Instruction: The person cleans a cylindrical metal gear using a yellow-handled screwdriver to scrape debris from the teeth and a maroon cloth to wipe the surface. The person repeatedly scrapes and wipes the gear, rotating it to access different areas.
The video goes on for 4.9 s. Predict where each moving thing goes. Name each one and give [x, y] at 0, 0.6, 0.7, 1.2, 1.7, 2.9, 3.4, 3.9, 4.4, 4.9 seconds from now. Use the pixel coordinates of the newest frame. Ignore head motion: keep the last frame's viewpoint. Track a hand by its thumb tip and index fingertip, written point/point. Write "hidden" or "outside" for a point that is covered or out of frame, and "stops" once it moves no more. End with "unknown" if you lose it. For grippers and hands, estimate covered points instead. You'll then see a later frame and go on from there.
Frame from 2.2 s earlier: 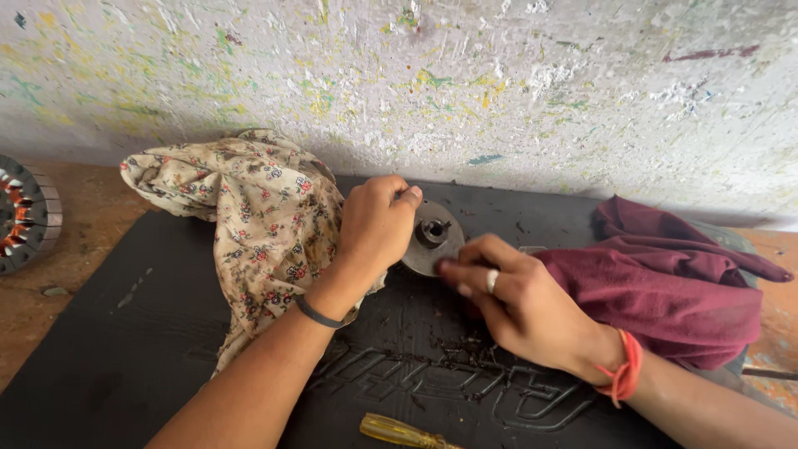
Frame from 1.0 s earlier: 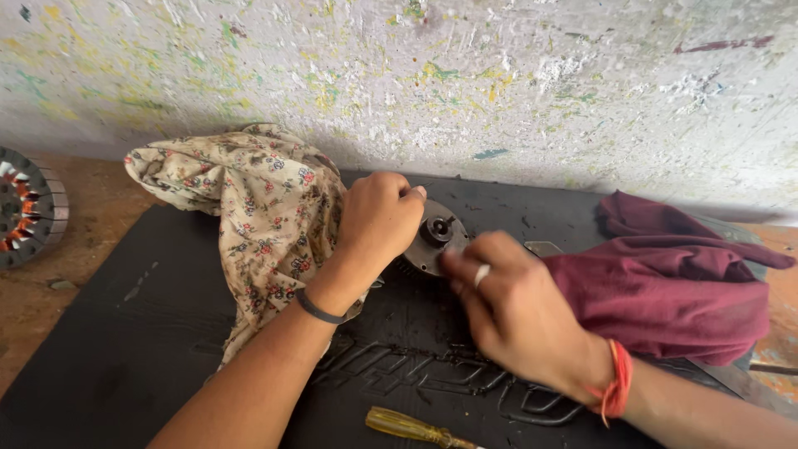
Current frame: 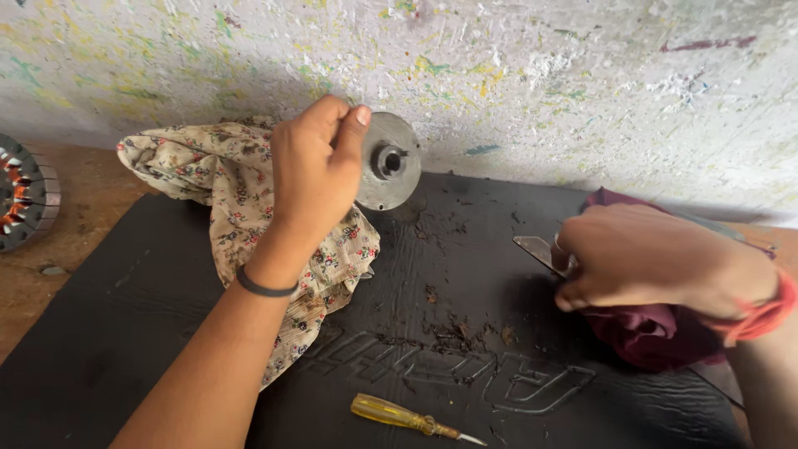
metal gear with disc: [387, 162] [375, 186] [374, 187] [376, 181] [372, 169] [208, 113] [272, 137] [259, 133] [279, 142] [295, 136]
maroon cloth: [648, 312] [610, 300] [610, 300] [610, 300] [722, 265] [775, 311] stops
cream floral cloth: [247, 215] [247, 215] [247, 215] [247, 215] [247, 215] [741, 76] [646, 337] [401, 221] [497, 247] [464, 162]
left hand: [363, 110]/[349, 138] [367, 137]/[358, 148] [370, 140]/[359, 151] [369, 133]/[364, 140] [359, 118]/[362, 123] [157, 39]/[192, 46] [212, 60]/[260, 51] [196, 54]/[246, 41] [223, 73]/[270, 62] [252, 79]/[290, 73]
right hand: [554, 298]/[574, 284] [469, 226]/[461, 198] [462, 188]/[476, 177] [544, 315]/[516, 245] [777, 243]/[766, 210] [542, 17]/outside [599, 433]/[555, 351] [392, 239]/[371, 178] [471, 272]/[473, 236] [493, 186]/[475, 149]

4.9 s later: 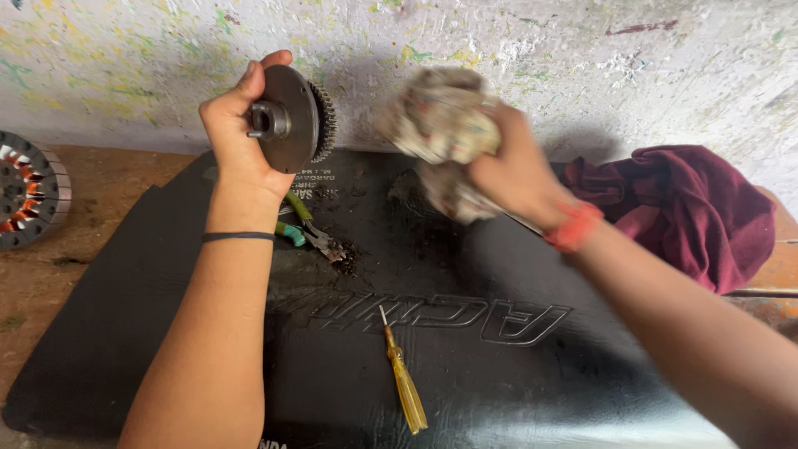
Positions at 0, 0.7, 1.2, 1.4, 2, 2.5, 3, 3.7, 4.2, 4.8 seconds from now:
metal gear with disc: [292, 118] [298, 122] [288, 111] [286, 105] [288, 114] [388, 152] [427, 187] [422, 163] [429, 167] [424, 164]
cream floral cloth: [443, 137] [350, 232] [414, 190] [338, 203] [382, 172] [287, 193] stops
yellow-handled screwdriver: [400, 372] [400, 372] [400, 372] [400, 372] [400, 372] [400, 372] [456, 224] [522, 180] [502, 219] [486, 217]
left hand: [253, 67]/[284, 62] [255, 76]/[266, 75] [238, 69]/[254, 64] [233, 63]/[254, 64] [232, 64]/[251, 68] [370, 103]/[382, 109] [436, 164]/[438, 164] [438, 184]/[430, 116] [441, 188]/[440, 133] [439, 182]/[427, 132]
right hand: [469, 156]/[451, 125] [363, 263]/[334, 199] [389, 223]/[394, 183] [331, 199]/[343, 187] [350, 194]/[397, 166] [395, 309]/[399, 260] [473, 245]/[473, 220] [485, 171]/[487, 167] [460, 196]/[464, 185] [452, 197]/[455, 188]

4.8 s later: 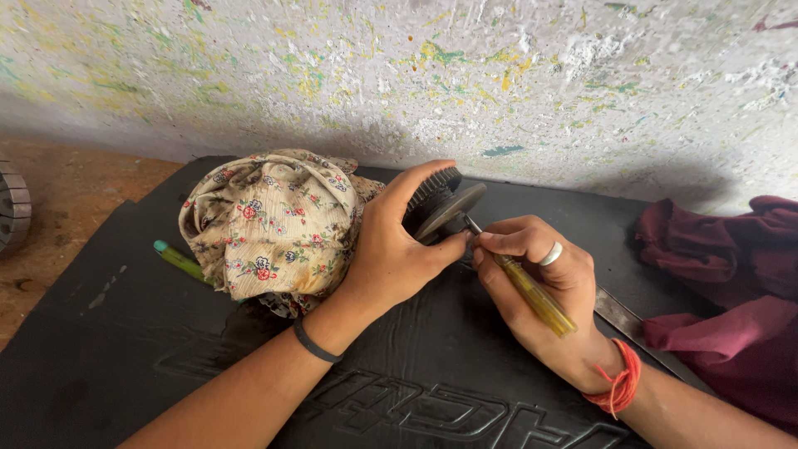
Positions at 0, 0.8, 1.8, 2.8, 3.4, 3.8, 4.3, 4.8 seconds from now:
metal gear with disc: [445, 207] [447, 211] [445, 207] [446, 203] [438, 216] [447, 220] [462, 236] [450, 226]
maroon cloth: [732, 299] [732, 299] [732, 299] [742, 289] [602, 255] [606, 257] [618, 260] [615, 256]
yellow-handled screwdriver: [525, 284] [529, 287] [573, 348] [446, 386] stops
left hand: [463, 234]/[453, 165] [463, 238]/[455, 167] [468, 239]/[458, 161] [463, 237]/[459, 164] [395, 164]/[433, 139] [436, 184]/[462, 163] [445, 209]/[473, 195] [442, 188]/[467, 177]
right hand: [479, 257]/[484, 248] [476, 256]/[483, 248] [484, 305]/[507, 312] [654, 214]/[670, 209] [450, 243]/[460, 220] [456, 253]/[459, 233] [483, 223]/[484, 224] [461, 250]/[464, 229]

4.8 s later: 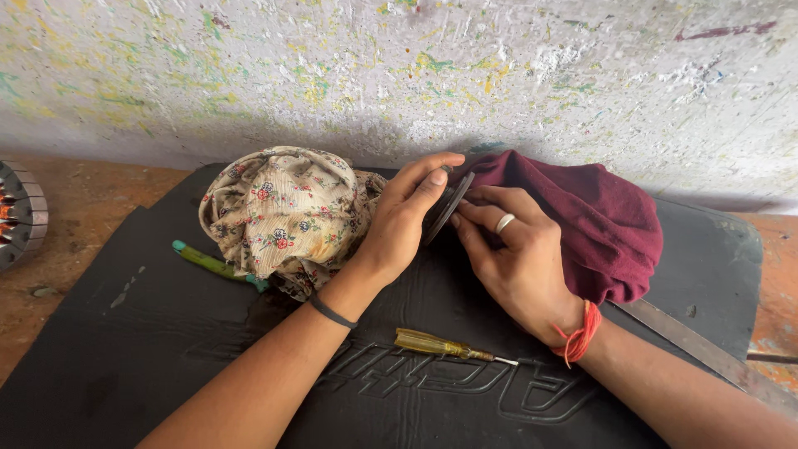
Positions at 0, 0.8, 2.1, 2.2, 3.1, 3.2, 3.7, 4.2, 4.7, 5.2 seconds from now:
left hand: [440, 172]/[460, 163] [446, 177]/[445, 146] [430, 165]/[438, 176] [431, 168]/[440, 176] [426, 172]/[444, 151] [428, 185]/[447, 145] [431, 161]/[443, 166] [429, 157]/[431, 179] [430, 163]/[433, 181] [423, 159]/[427, 183]
right hand: [459, 224]/[461, 206] [497, 180]/[502, 178] [457, 226]/[457, 208] [456, 223]/[458, 209] [492, 182]/[493, 176] [499, 176]/[500, 170] [473, 204]/[480, 197] [457, 223]/[458, 199] [466, 201]/[467, 192] [459, 223]/[461, 204]

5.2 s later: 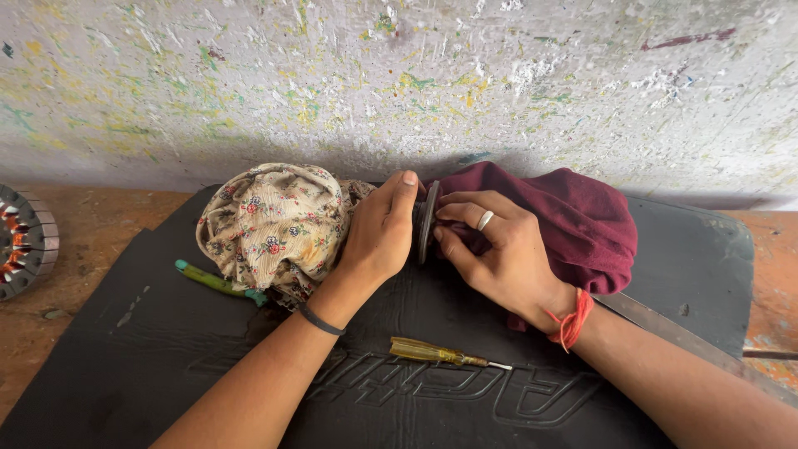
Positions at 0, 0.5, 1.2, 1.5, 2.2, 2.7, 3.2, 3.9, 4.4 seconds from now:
metal gear with disc: [425, 222] [434, 225] [430, 222] [442, 225] [432, 224] [445, 235] [429, 232] [423, 235] [422, 229]
maroon cloth: [564, 228] [563, 232] [564, 232] [564, 232] [565, 235] [564, 236] [559, 235] [571, 229] [660, 247]
left hand: [408, 174]/[415, 197] [421, 180]/[426, 195] [414, 176]/[413, 202] [424, 185]/[427, 197] [417, 178]/[423, 200] [440, 196]/[436, 202] [414, 184]/[422, 204] [419, 184]/[428, 205] [427, 188]/[440, 182]
right hand: [444, 234]/[445, 215] [453, 208]/[457, 210] [446, 223]/[447, 212] [460, 197]/[464, 205] [446, 220]/[454, 208] [458, 212]/[466, 216] [439, 257]/[451, 222] [449, 228]/[459, 233] [464, 408]/[482, 368]

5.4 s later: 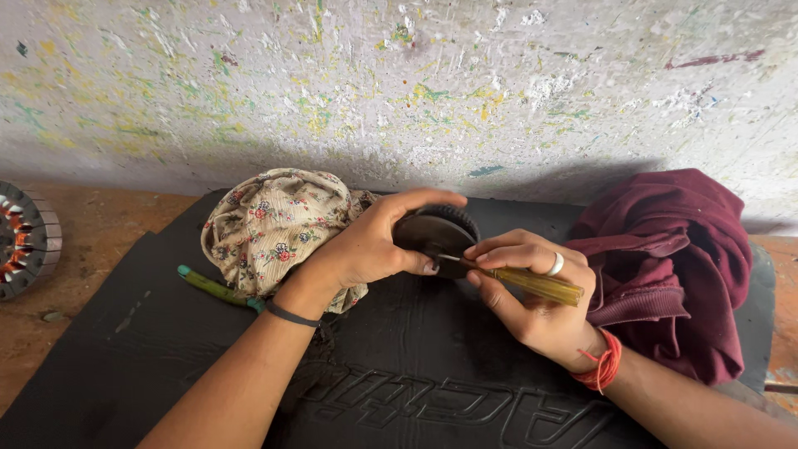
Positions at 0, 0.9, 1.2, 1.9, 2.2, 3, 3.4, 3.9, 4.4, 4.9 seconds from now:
metal gear with disc: [436, 238] [444, 242] [445, 242] [443, 243] [446, 244] [444, 241] [455, 231] [453, 234] [443, 226] [455, 236]
maroon cloth: [667, 268] [667, 268] [667, 268] [667, 268] [667, 268] [667, 268] [658, 244] [741, 265] stops
yellow-handled screwdriver: [521, 279] [518, 307] [520, 310] [508, 303] [522, 308] [543, 339] [425, 352] stops
long flat steel blade: [748, 399] [748, 399] [748, 399] [748, 399] [748, 399] [748, 399] [748, 399] [691, 369] [686, 373] [655, 327]
left hand: [432, 274]/[461, 204] [443, 291]/[465, 226] [445, 290]/[468, 225] [443, 289]/[466, 227] [442, 289]/[465, 227] [457, 277]/[454, 217] [469, 262]/[451, 207] [467, 257]/[455, 201] [457, 248]/[448, 186] [471, 269]/[469, 203]
right hand: [476, 275]/[489, 262] [472, 292]/[480, 282] [473, 288]/[484, 287] [461, 291]/[471, 281] [475, 290]/[480, 279] [467, 306]/[501, 310] [613, 346]/[626, 262] [538, 299]/[548, 268] [543, 272]/[555, 266] [490, 248]/[501, 235]

